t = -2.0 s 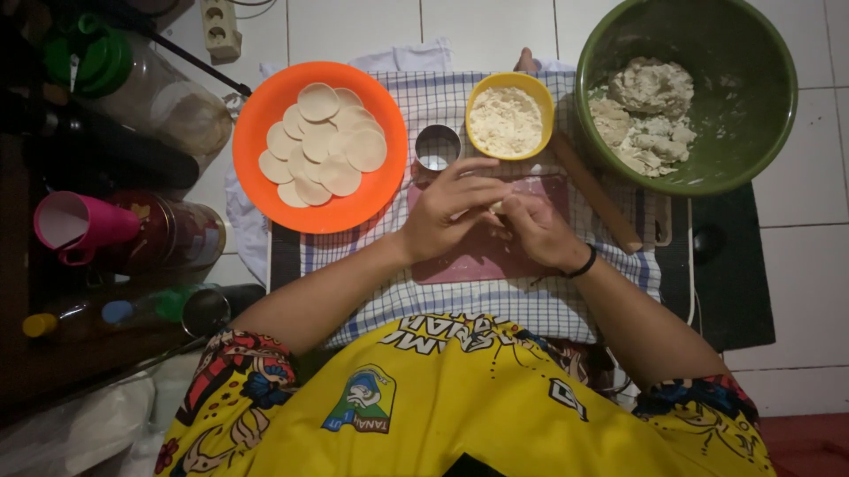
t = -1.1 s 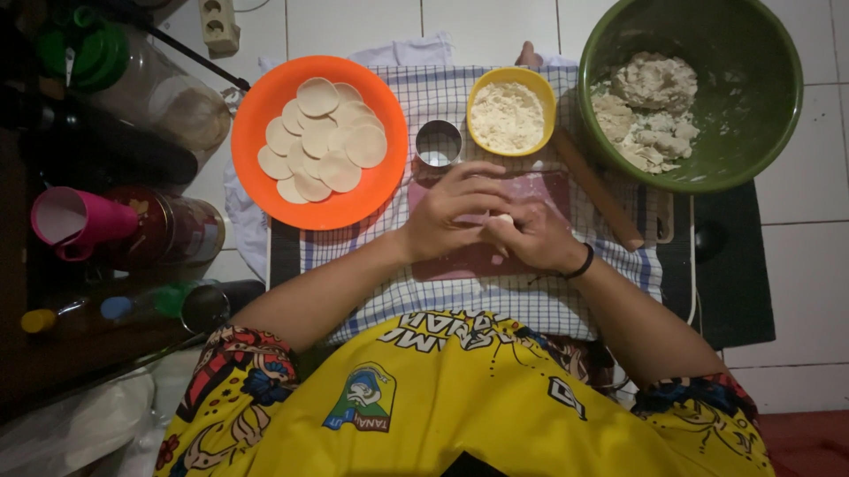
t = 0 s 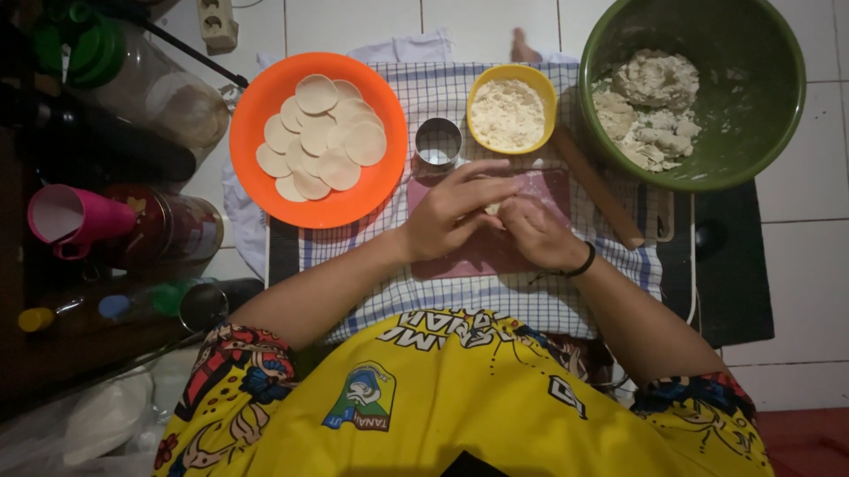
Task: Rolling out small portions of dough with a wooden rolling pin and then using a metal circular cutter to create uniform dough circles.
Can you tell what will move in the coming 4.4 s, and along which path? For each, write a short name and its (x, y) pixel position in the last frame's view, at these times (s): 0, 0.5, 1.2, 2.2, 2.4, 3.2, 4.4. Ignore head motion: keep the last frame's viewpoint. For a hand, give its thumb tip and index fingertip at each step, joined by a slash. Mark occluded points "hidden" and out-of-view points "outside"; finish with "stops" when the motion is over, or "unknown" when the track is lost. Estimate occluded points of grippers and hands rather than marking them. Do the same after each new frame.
left hand: (501, 226)/(519, 185) (502, 218)/(522, 199) (501, 210)/(503, 174) (503, 208)/(499, 192) (500, 203)/(496, 187) (499, 202)/(497, 177) (506, 214)/(512, 186)
right hand: (506, 209)/(511, 237) (497, 210)/(495, 235) (484, 200)/(498, 222) (492, 200)/(501, 224) (495, 191)/(500, 229) (502, 192)/(494, 218) (509, 193)/(492, 207)

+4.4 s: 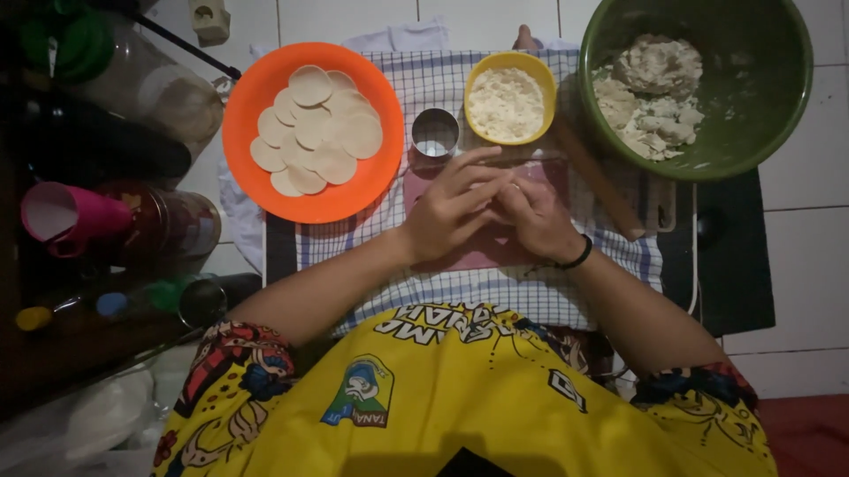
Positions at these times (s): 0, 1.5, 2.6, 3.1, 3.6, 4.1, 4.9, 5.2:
left hand: (504, 208)/(509, 180) (503, 194)/(517, 171) (486, 185)/(500, 147) (489, 186)/(496, 145) (489, 181)/(496, 146) (484, 177)/(502, 157) (482, 174)/(505, 162) (476, 167)/(503, 158)
right hand: (508, 187)/(490, 201) (502, 186)/(486, 198) (491, 202)/(471, 180) (488, 208)/(475, 185) (492, 203)/(480, 179) (492, 184)/(481, 190) (482, 198)/(470, 198) (482, 219)/(481, 178)

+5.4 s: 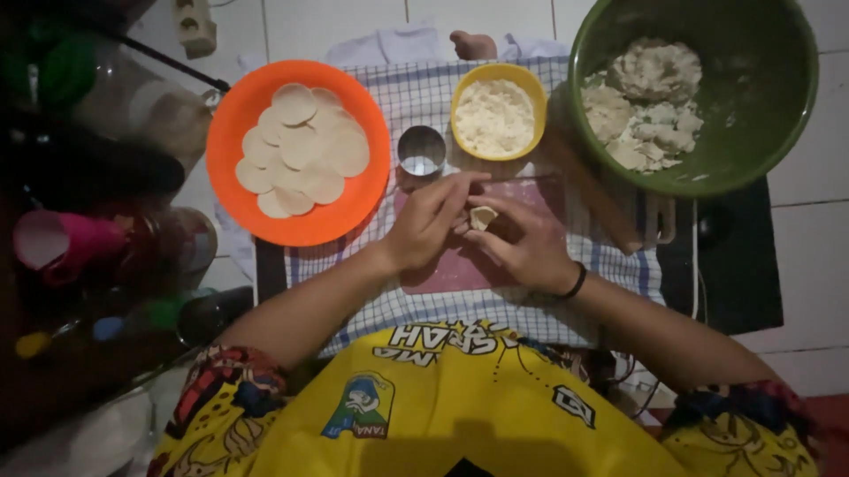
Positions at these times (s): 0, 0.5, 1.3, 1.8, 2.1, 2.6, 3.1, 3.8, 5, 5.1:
left hand: (463, 192)/(491, 184) (468, 169)/(498, 160) (467, 175)/(500, 164) (466, 179)/(500, 171) (465, 184)/(496, 173) (465, 184)/(496, 173) (468, 197)/(497, 184) (470, 204)/(500, 194) (479, 203)/(492, 180) (479, 201)/(492, 175)
right hand: (469, 239)/(471, 198) (469, 234)/(458, 241) (478, 224)/(467, 239) (471, 243)/(456, 223) (475, 239)/(463, 222) (471, 238)/(458, 224) (473, 237)/(463, 215) (473, 221)/(460, 223) (482, 226)/(469, 189) (484, 223)/(471, 192)

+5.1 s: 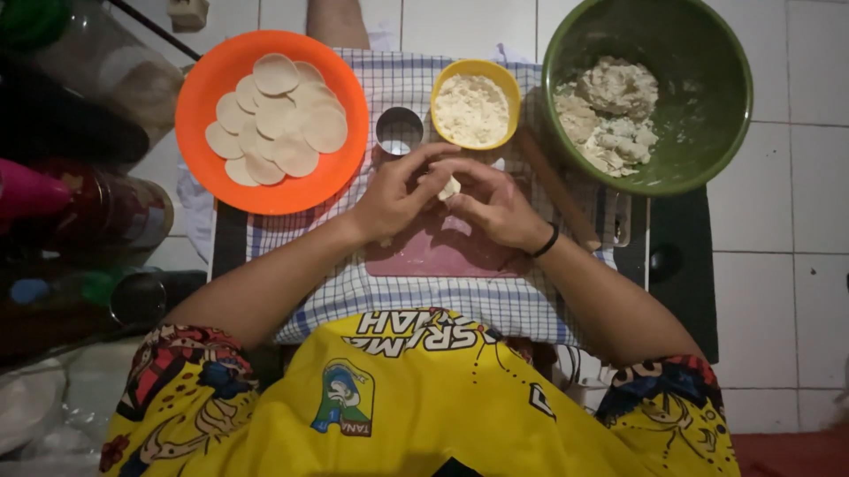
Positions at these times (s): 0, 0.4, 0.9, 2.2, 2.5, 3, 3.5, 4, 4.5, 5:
left hand: (443, 174)/(458, 150) (444, 175)/(463, 153) (438, 170)/(464, 158) (429, 163)/(462, 158) (427, 162)/(460, 158) (428, 166)/(461, 160) (428, 164)/(460, 160) (430, 168)/(463, 163) (434, 171)/(464, 169) (432, 164)/(459, 152)
right hand: (447, 200)/(436, 168) (444, 201)/(432, 186) (441, 193)/(431, 203) (436, 203)/(421, 195) (441, 211)/(426, 199) (436, 203)/(427, 199) (434, 218)/(425, 191) (433, 214)/(420, 186) (435, 212)/(427, 213) (435, 199)/(424, 176)

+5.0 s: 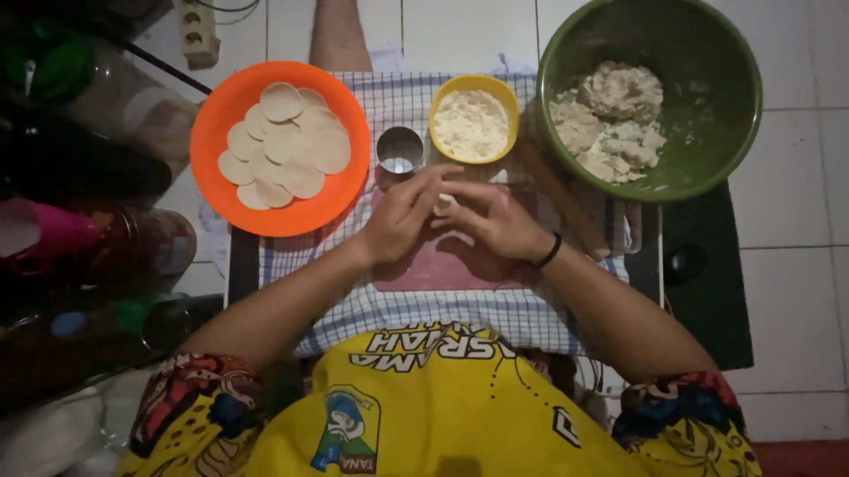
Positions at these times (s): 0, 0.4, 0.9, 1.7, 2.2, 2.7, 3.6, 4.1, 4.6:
right hand: (441, 219)/(429, 196) (440, 218)/(424, 189) (438, 214)/(425, 202) (446, 221)/(426, 199) (444, 233)/(432, 210) (445, 220)/(444, 224) (436, 235)/(427, 215) (443, 218)/(434, 223) (441, 228)/(435, 210)

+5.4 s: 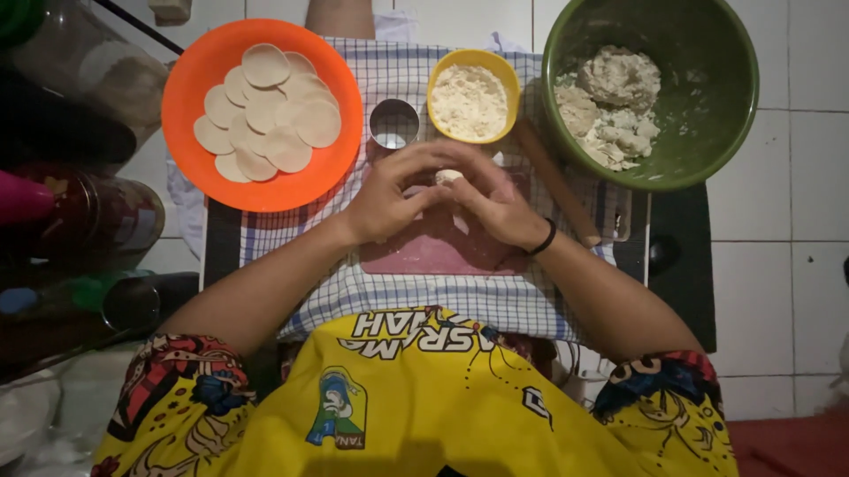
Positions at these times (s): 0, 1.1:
right hand: (454, 177)/(435, 141) (469, 177)/(460, 190)

